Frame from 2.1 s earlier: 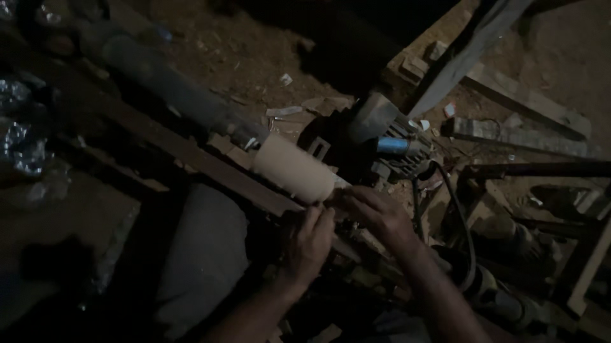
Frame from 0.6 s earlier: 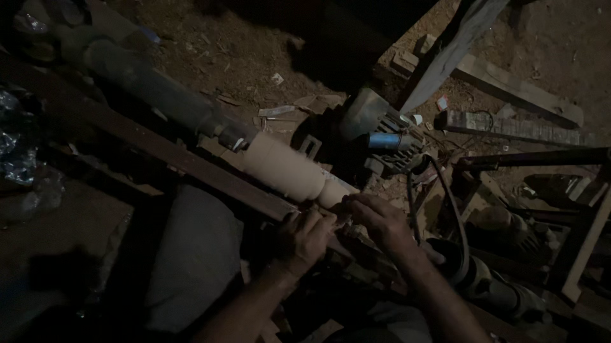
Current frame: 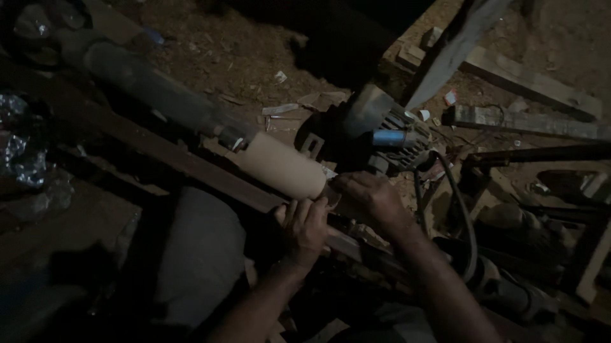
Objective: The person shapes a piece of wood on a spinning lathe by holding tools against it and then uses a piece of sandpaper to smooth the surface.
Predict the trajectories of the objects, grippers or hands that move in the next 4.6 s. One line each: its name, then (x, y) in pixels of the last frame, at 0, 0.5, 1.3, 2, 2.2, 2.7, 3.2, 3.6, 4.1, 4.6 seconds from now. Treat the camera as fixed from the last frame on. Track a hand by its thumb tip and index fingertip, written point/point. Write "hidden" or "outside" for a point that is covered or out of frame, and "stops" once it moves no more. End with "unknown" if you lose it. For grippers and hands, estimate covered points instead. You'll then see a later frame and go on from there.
small worn sandpaper piece: (331, 196) (335, 196) (378, 229) (334, 193) (345, 195) (363, 200) (337, 245) (334, 268) (333, 269) (352, 189)
left hand: (324, 205)/(322, 201) (327, 208)/(326, 200) (292, 238)/(296, 237) (305, 284)/(291, 284) (313, 300)/(295, 295) (304, 289)/(286, 283) (332, 257)/(338, 233) (332, 256)/(338, 251) (333, 261)/(332, 258) (309, 280)/(296, 275)
right hand: (340, 202)/(336, 180) (344, 204)/(341, 183) (370, 238)/(376, 222) (332, 204)/(349, 176) (337, 200)/(352, 173) (349, 206)/(361, 182) (359, 250)/(351, 235) (345, 272)/(340, 262) (342, 274)/(335, 265) (347, 208)/(357, 183)

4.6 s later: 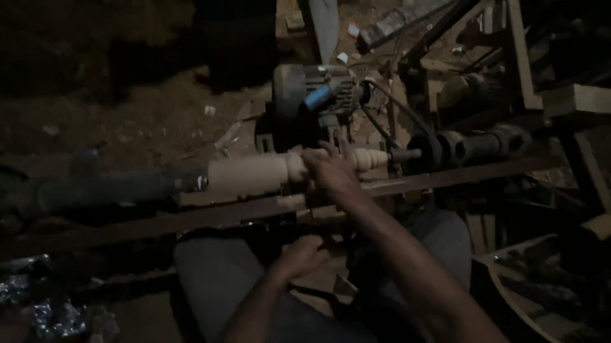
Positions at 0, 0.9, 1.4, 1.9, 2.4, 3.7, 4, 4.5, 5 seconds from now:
small worn sandpaper piece: (309, 164) (308, 166) (328, 164) (320, 155) (323, 254) (316, 163) (310, 165) (346, 156) (349, 155)
left hand: (331, 253)/(322, 257) (327, 247)/(318, 255) (306, 226)/(310, 228) (319, 242)/(321, 246) (318, 251)/(315, 252) (314, 247)/(316, 242) (319, 246)/(319, 247) (311, 243)/(313, 244) (315, 244)/(314, 247)
right hand: (315, 180)/(310, 157) (313, 171)/(311, 159) (327, 169)/(315, 156) (330, 157)/(326, 151) (335, 251)/(323, 245) (328, 169)/(318, 160) (317, 161)/(312, 155) (346, 155)/(343, 143) (352, 159)/(348, 144)

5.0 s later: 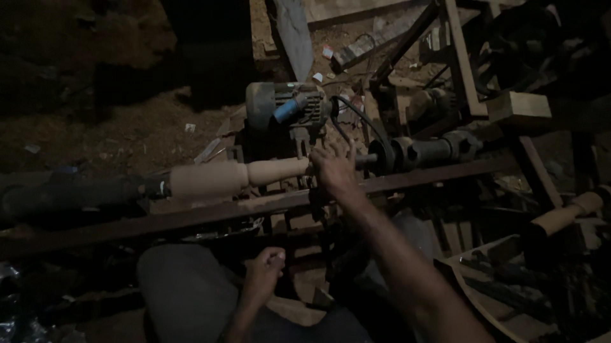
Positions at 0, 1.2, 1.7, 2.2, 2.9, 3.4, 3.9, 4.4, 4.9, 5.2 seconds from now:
small worn sandpaper piece: (314, 162) (334, 158) (334, 156) (334, 156) (319, 160) (328, 168) (326, 171) (343, 166) (340, 160) (340, 160)
left hand: (283, 250)/(284, 254) (320, 154)/(329, 153) (345, 142)/(346, 146) (322, 146)/(321, 148) (309, 152)/(311, 154) (322, 167)/(325, 156) (321, 170)/(320, 161) (339, 162)/(342, 154) (329, 154)/(343, 153) (326, 152)/(335, 153)
right hand: (317, 166)/(312, 152) (329, 175)/(333, 163) (334, 170)/(337, 162) (333, 170)/(337, 164) (322, 173)/(324, 162) (325, 175)/(333, 172) (327, 180)/(334, 176) (346, 171)/(350, 170) (338, 175)/(339, 161) (336, 176)/(337, 162)

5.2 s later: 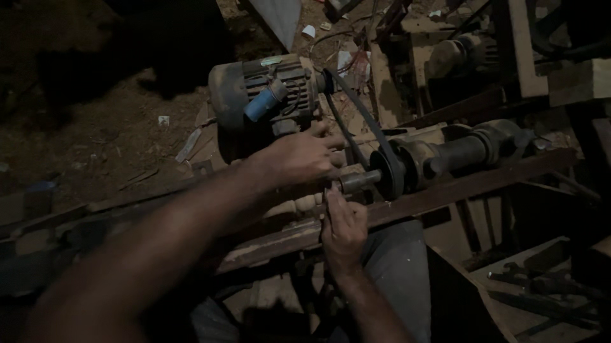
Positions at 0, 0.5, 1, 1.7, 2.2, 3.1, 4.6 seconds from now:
small worn sandpaper piece: (333, 185) (328, 189) (324, 186) (339, 184) (343, 182) (325, 192) (317, 194)
left hand: (316, 174)/(328, 173) (319, 181)/(326, 177) (321, 176)/(326, 175) (332, 178)/(334, 164) (339, 179)/(343, 164) (321, 176)/(329, 176) (323, 177)/(320, 175)
right hand: (330, 206)/(329, 192) (329, 205)/(333, 191) (332, 203)/(328, 188) (340, 194)/(343, 189) (339, 194)/(344, 189) (325, 202)/(330, 197) (323, 201)/(325, 194)

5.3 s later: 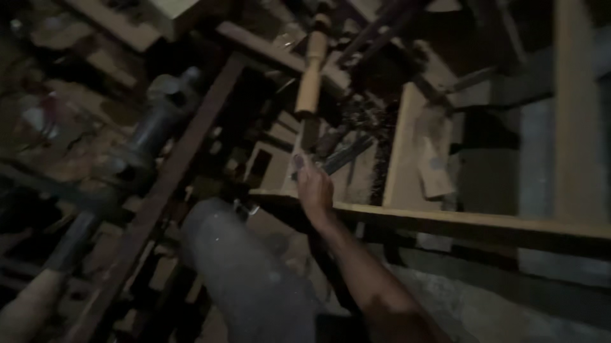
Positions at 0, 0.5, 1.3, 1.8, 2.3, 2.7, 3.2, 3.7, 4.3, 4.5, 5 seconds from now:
small worn sandpaper piece: (298, 164) (287, 197) (287, 197) (287, 197) (287, 197) (287, 197) (287, 197) hidden hidden hidden hidden
large red sandpaper sheet: (434, 170) (434, 170) outside outside outside outside (446, 115) (424, 173) hidden hidden hidden
small torn red sandpaper piece: hidden hidden hidden hidden (257, 286) (315, 339) (401, 130) (214, 308) outside outside outside
left hand: (165, 319)/(161, 316) outside outside outside outside outside (201, 277)/(187, 262) (192, 325)/(150, 320) outside outside outside
right hand: (300, 167)/(299, 149) (356, 91)/(369, 79) (183, 339)/(186, 326) outside/(211, 337) (211, 277)/(227, 281) (291, 306)/(282, 319) (439, 118)/(427, 110) (229, 257)/(215, 270) (163, 342)/(159, 321) outside outside

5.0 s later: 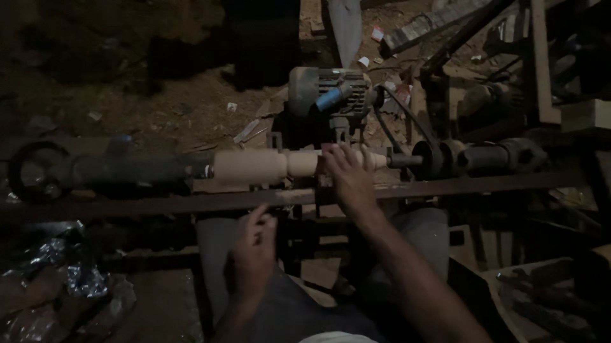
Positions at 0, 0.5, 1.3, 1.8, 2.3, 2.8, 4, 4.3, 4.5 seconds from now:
small torn red sandpaper piece: (328, 152) (330, 163) (304, 199) (313, 245) (324, 163) (325, 165) (333, 155) (301, 180) (324, 184)
left hand: (275, 223)/(268, 208) (242, 235)/(239, 225) (282, 233)/(268, 217) (301, 247)/(303, 255) (269, 238)/(268, 237) (241, 237)/(238, 235) (225, 229)/(222, 225) (293, 208)/(274, 178) (323, 180)/(324, 172)
right hand: (341, 174)/(331, 152) (327, 183)/(325, 158) (316, 207)/(302, 194) (328, 255)/(330, 232) (339, 167)/(337, 147) (325, 168)/(329, 159) (332, 167)/(333, 144) (312, 202)/(305, 183) (324, 195)/(317, 192)

